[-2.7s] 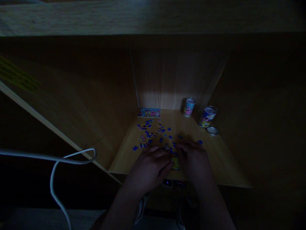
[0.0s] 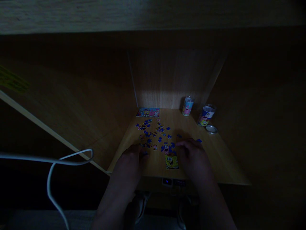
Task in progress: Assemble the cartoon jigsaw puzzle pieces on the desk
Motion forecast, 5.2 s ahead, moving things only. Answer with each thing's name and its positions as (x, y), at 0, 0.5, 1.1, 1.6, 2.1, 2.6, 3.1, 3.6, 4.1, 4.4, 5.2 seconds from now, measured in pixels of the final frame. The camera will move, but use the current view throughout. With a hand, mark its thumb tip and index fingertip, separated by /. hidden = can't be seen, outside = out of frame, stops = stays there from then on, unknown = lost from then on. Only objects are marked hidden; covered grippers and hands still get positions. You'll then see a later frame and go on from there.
yellow SpongeBob puzzle section: (172, 162) (172, 162) (172, 162) (172, 162) (172, 162) (172, 162) (172, 162) (172, 162) (172, 162) (172, 162) (174, 168)
blue jigsaw piece: (145, 155) (155, 157) (154, 156) (141, 150) stops
blue jigsaw piece: (134, 148) (134, 148) (134, 148) (134, 147) (138, 147) (170, 146) (173, 149) (173, 150) (172, 150) (173, 152) hidden
left hand: (145, 156)/(145, 156) (152, 159)/(156, 160) (151, 159)/(156, 161) (127, 151)/(132, 148) (135, 148)/(138, 148) (165, 154)/(169, 150) (172, 165)/(174, 163) stops
right hand: (182, 147)/(176, 147) (182, 147)/(176, 147) (182, 147)/(176, 147) (181, 147)/(176, 147) (181, 147)/(176, 147) (173, 151)/(171, 151) (176, 149)/(173, 150) (176, 149)/(173, 151) (175, 150)/(172, 153) (178, 146)/(174, 147) (178, 147)/(177, 148)

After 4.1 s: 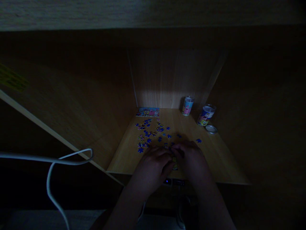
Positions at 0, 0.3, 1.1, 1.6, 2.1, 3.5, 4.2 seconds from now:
right hand: (175, 150)/(172, 152) (178, 146)/(174, 147) (178, 147)/(177, 148) (177, 146)/(177, 147) (176, 148)/(175, 150) (176, 149)/(172, 153) (176, 150)/(173, 152)

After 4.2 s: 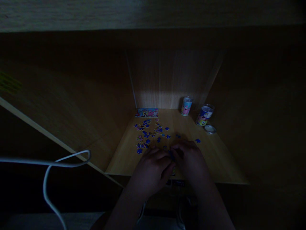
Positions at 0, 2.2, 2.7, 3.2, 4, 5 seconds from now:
right hand: (175, 150)/(172, 152) (181, 148)/(175, 150) stops

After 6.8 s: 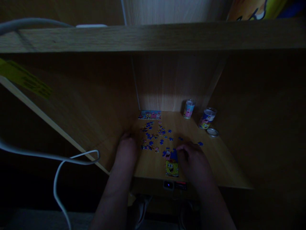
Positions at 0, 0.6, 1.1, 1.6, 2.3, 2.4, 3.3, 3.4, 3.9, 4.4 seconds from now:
left hand: (131, 143)/(137, 140) (133, 140)/(138, 137) (135, 138)/(137, 138) (138, 136)/(141, 137) (168, 150)/(173, 148) (169, 151)/(174, 149) (164, 154)/(169, 160) stops
right hand: (182, 150)/(177, 152) (182, 150)/(177, 153) (182, 150)/(177, 152) (182, 150)/(177, 153) (176, 151)/(174, 152) (175, 151)/(174, 152) (176, 152)/(172, 154) (176, 152)/(172, 153) (176, 153)/(171, 154) (181, 152)/(175, 152)

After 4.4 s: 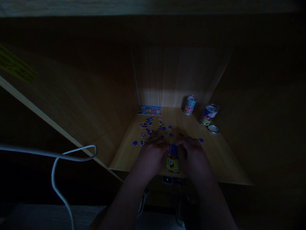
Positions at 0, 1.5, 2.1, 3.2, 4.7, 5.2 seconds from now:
left hand: (166, 149)/(168, 156) (167, 149)/(169, 155) (167, 148)/(169, 155) (167, 149)/(169, 155) (139, 139)/(142, 136) (141, 139)/(144, 138)

